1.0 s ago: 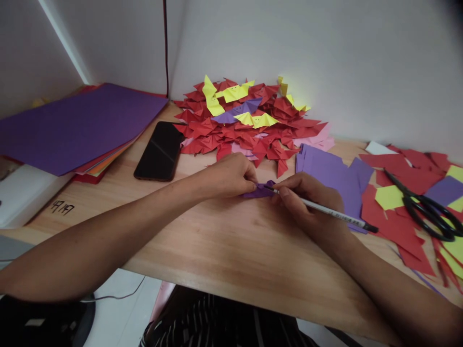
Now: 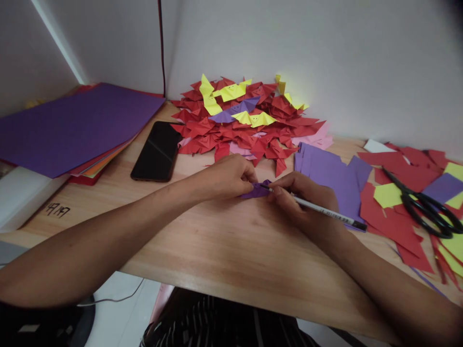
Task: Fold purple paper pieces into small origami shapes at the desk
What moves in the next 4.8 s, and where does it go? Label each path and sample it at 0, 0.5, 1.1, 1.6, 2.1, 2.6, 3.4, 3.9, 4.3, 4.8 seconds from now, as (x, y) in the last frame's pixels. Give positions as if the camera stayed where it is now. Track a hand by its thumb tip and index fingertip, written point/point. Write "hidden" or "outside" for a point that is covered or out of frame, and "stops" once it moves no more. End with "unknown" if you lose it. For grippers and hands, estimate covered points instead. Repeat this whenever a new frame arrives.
white pen with black end: (314, 206) (313, 207) (314, 207) (314, 207) (314, 206) (314, 206) (314, 206) (325, 208) (319, 209) (316, 208)

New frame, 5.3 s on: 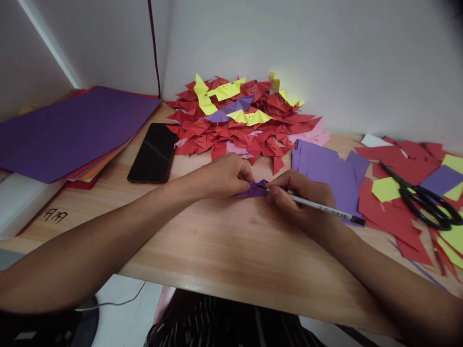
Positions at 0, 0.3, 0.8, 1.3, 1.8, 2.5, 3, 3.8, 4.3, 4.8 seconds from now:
white pen with black end: (313, 204) (312, 204) (312, 204) (311, 204) (311, 204) (311, 204) (312, 204) (322, 206) (312, 203) (320, 200)
left hand: (257, 194)/(251, 196) (258, 193)/(250, 196) (258, 193)/(251, 196) (256, 192)/(251, 195) (257, 193)/(251, 195) (255, 192)/(250, 194) (257, 193)/(251, 195) (255, 191)/(251, 194) (253, 191)/(252, 194) (249, 187)/(254, 191)
right hand: (273, 190)/(272, 194) (272, 190)/(271, 195) (272, 190)/(272, 195) (273, 190)/(272, 195) (273, 190)/(271, 195) (272, 190)/(272, 195) (273, 189)/(272, 195) (278, 187)/(277, 193) (274, 190)/(272, 195) (285, 175)/(276, 166)

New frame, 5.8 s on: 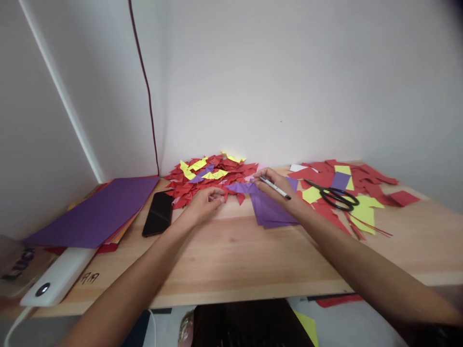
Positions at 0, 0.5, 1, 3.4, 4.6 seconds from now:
white pen with black end: (275, 188) (311, 166) (304, 167) (307, 192) (305, 195)
small folded purple origami: (242, 188) (286, 169) (283, 170) (192, 161) (192, 161)
left hand: (225, 202)/(227, 196) (230, 206)/(236, 206) (231, 207)/(238, 208) stops
right hand: (259, 182)/(258, 179) (298, 165)/(299, 163) (296, 165)/(295, 164) (302, 179)/(296, 176) (272, 216)/(275, 214)

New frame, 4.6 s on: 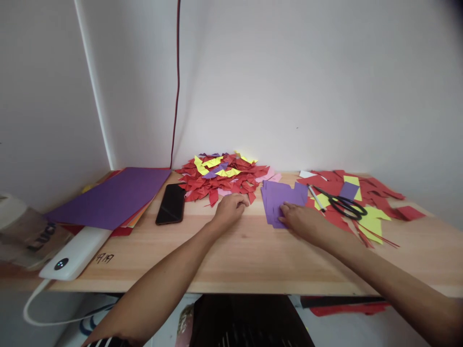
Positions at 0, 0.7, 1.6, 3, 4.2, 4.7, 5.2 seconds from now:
purple paper square: (284, 200) (282, 202) (263, 204) (264, 209) (259, 205) (251, 186) (249, 189)
left hand: (241, 206)/(249, 207) (241, 206)/(249, 208) (186, 198)/(176, 181) (258, 225)/(251, 219) (249, 205)/(246, 176) (235, 194)/(241, 178) (250, 197)/(244, 188)
right hand: (282, 217)/(284, 216) (286, 207)/(282, 209) (261, 198)/(262, 203) (263, 219)/(265, 218) (263, 206)/(265, 215) (271, 186)/(269, 181) (262, 193)/(269, 203)

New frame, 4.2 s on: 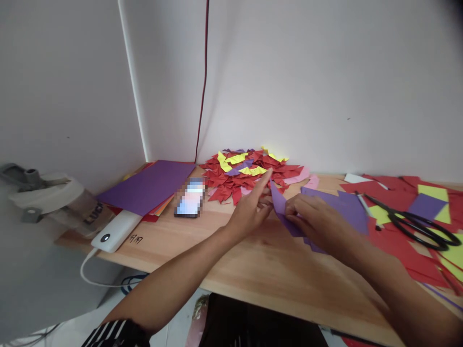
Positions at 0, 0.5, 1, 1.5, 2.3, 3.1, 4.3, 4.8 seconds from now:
purple paper square: (287, 210) (278, 187) (275, 190) (275, 194) (270, 191) (266, 185) (266, 182) (266, 186)
left hand: (274, 208)/(273, 176) (258, 195)/(267, 177) (276, 200)/(269, 189) (271, 203)/(267, 203) (259, 189)/(262, 192) (254, 188)/(259, 186) (255, 188)/(260, 184) (250, 186)/(254, 181)
right hand: (291, 212)/(293, 222) (303, 190)/(301, 183) (291, 197)/(299, 209) (289, 199)/(299, 212) (299, 194)/(296, 179) (289, 205)/(276, 195) (286, 203)/(287, 206) (295, 196)/(297, 182)

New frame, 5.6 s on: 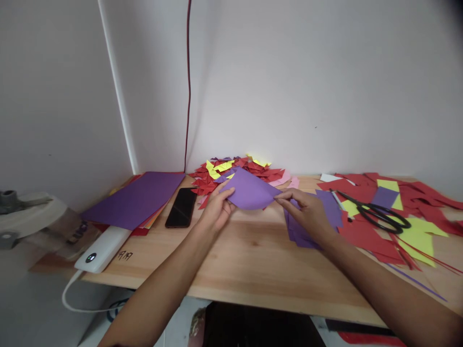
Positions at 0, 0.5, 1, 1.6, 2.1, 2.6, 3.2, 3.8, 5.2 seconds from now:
purple paper square: (250, 190) (242, 218) (257, 232) (243, 237) (240, 238) (242, 230) (245, 237) (249, 240) (250, 239)
left hand: (236, 190)/(235, 180) (241, 245)/(245, 231) (237, 236)/(249, 238) (230, 221)/(226, 226) (229, 225)/(233, 221) (241, 254)/(247, 253) (250, 255)/(256, 241) (241, 251)/(252, 242) (236, 251)/(250, 239)
right hand: (279, 200)/(276, 202) (267, 221)/(269, 228) (274, 242)/(277, 250) (271, 220)/(260, 218) (265, 241)/(263, 246) (265, 235)/(263, 238) (257, 237)/(262, 242) (266, 233)/(274, 239) (281, 231)/(285, 239)

